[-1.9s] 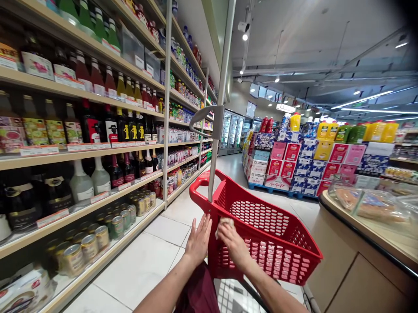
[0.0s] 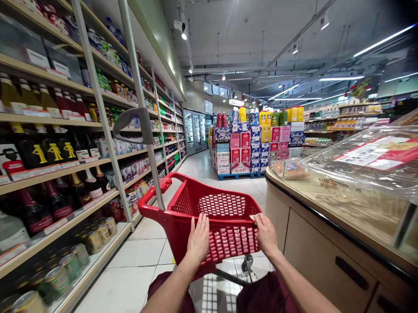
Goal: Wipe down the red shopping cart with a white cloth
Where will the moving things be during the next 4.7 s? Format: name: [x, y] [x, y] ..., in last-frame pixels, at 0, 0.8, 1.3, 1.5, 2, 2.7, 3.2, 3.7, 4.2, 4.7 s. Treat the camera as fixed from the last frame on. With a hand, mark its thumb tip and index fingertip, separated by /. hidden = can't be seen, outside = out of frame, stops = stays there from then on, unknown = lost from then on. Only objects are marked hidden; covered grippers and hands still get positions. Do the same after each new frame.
white cloth: [255, 218] [257, 219] [233, 220] [231, 219] [240, 219] [190, 218] [164, 213] [197, 217] [251, 218] [263, 225]
left hand: [204, 237]/[209, 219] [211, 239]/[215, 221] [202, 239]/[205, 219] [194, 237]/[199, 218] [188, 238]/[193, 219] [174, 236]/[179, 217] [154, 236]/[161, 215] [173, 234]/[177, 215] [196, 237]/[200, 219] [208, 243]/[214, 224]
right hand: [256, 226]/[248, 217] [256, 227]/[247, 217] [242, 228]/[231, 219] [240, 227]/[229, 219] [243, 227]/[233, 218] [200, 227]/[189, 218] [168, 220]/[161, 214] [205, 226]/[196, 217] [252, 228]/[244, 217] [263, 239]/[256, 226]

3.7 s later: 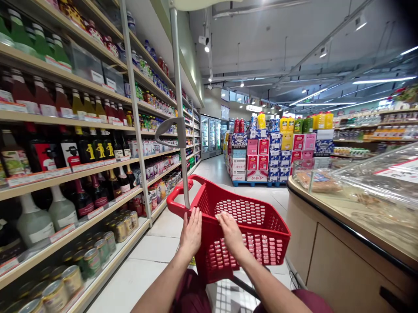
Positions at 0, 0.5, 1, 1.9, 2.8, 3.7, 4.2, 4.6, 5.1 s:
white cloth: [219, 217] [274, 225] [288, 234] [247, 245] [212, 235] [192, 209] [218, 215] [239, 221] [266, 223]
left hand: [197, 229]/[201, 212] [219, 235]/[222, 219] [230, 243]/[235, 226] [222, 249]/[226, 231] [190, 249]/[197, 231] [182, 227]/[185, 208] [201, 229]/[205, 212] [222, 236]/[225, 219] [233, 240]/[235, 222]
right hand: [227, 226]/[218, 216] [276, 236]/[266, 223] [287, 249]/[279, 234] [247, 252]/[235, 244] [217, 247]/[206, 241] [196, 218]/[189, 207] [225, 223]/[217, 216] [248, 230]/[239, 222] [274, 235]/[263, 223]

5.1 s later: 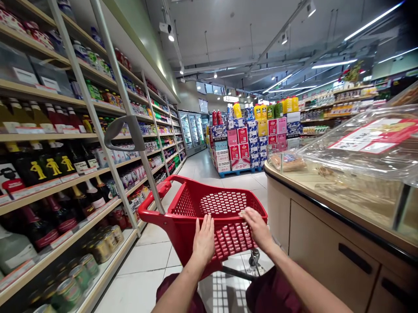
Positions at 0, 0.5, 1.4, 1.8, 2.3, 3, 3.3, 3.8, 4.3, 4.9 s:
white cloth: [244, 214] [254, 214] [249, 216] [243, 216] [215, 222] [211, 220] [154, 225] [149, 204] [146, 193] [158, 221]
left hand: [212, 239]/[213, 220] [213, 240]/[213, 221] [201, 239]/[201, 218] [200, 240]/[201, 220] [193, 240]/[195, 220] [169, 244]/[176, 222] [142, 231]/[142, 208] [143, 238]/[145, 216] [139, 241]/[144, 216] [135, 252]/[140, 226]
right hand: [251, 223]/[241, 214] [257, 223]/[248, 212] [256, 222]/[247, 212] [250, 222]/[242, 213] [227, 224]/[217, 216] [214, 226]/[204, 218] [162, 224]/[151, 217] [157, 208]/[141, 207] [155, 203]/[139, 200] [161, 233]/[149, 229]

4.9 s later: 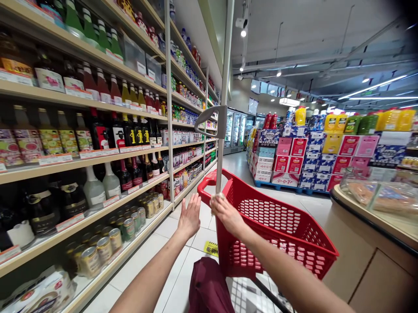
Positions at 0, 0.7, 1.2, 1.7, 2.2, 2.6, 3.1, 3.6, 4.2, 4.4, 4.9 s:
white cloth: [216, 200] [219, 224] [215, 182] [218, 148] [218, 147] [218, 151] [218, 172] [219, 183] [220, 150] [219, 171] [218, 196]
left hand: [194, 217]/[200, 198] [194, 221]/[200, 201] [194, 210]/[200, 189] [199, 196]/[203, 176] [201, 193]/[205, 173] [200, 193]/[204, 173] [199, 194]/[203, 174] [200, 193]/[205, 173] [201, 189]/[206, 170] [201, 192]/[206, 173] [206, 205]/[213, 186]
right hand: [217, 211]/[209, 203] [221, 238]/[215, 232] [219, 194]/[209, 187] [222, 165]/[210, 157] [223, 164]/[211, 156] [223, 168]/[212, 161] [223, 182]/[213, 176] [224, 188]/[211, 182] [224, 165]/[213, 157] [223, 181]/[212, 173] [222, 200]/[215, 190]

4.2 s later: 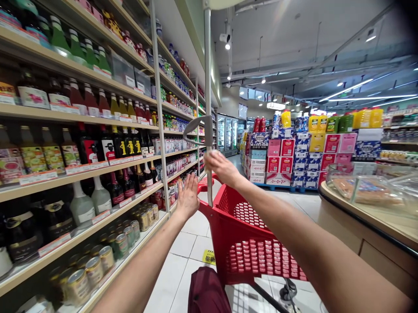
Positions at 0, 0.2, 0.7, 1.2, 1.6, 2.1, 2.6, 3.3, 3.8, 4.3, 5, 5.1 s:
white cloth: [209, 158] [210, 179] [211, 204] [230, 217] [268, 230] [273, 231] [285, 232] [306, 271] [273, 236] [266, 246] [239, 226] [242, 246]
left hand: [194, 197]/[197, 178] [193, 201]/[197, 181] [200, 214]/[205, 194] [221, 228]/[225, 212] [240, 236]/[243, 218] [259, 243]/[261, 224] [263, 246]/[265, 227] [261, 257]/[268, 236] [254, 258]/[256, 233] [241, 252]/[246, 232] [223, 246]/[229, 226] [221, 248]/[226, 228]
right hand: [215, 173]/[203, 165] [214, 188]/[203, 181] [215, 207]/[207, 198] [241, 225]/[231, 214] [281, 239]/[269, 225] [289, 245]/[275, 230] [299, 248]/[287, 233] [319, 279]/[303, 257] [284, 258]/[273, 244] [272, 259]/[259, 251] [246, 245]/[236, 237] [244, 251]/[233, 246]

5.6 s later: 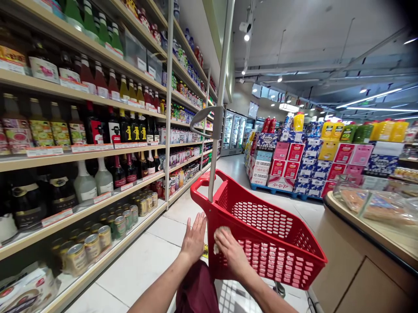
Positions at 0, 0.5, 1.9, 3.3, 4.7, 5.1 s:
red shopping cart: [253, 232] [253, 232] [244, 218] [237, 217] [253, 225] [251, 224]
white cloth: [219, 241] [209, 205] [243, 197] [278, 208] [260, 206] [262, 205]
left hand: [202, 236]/[207, 216] [192, 225]/[198, 205] [227, 215]/[229, 207] [244, 214]/[241, 198] [258, 216]/[266, 213] [266, 217]/[272, 208]
right hand: [221, 240]/[212, 233] [211, 220]/[203, 210] [245, 203]/[242, 189] [281, 210]/[269, 207] [277, 215]/[275, 203] [276, 212]/[272, 202]

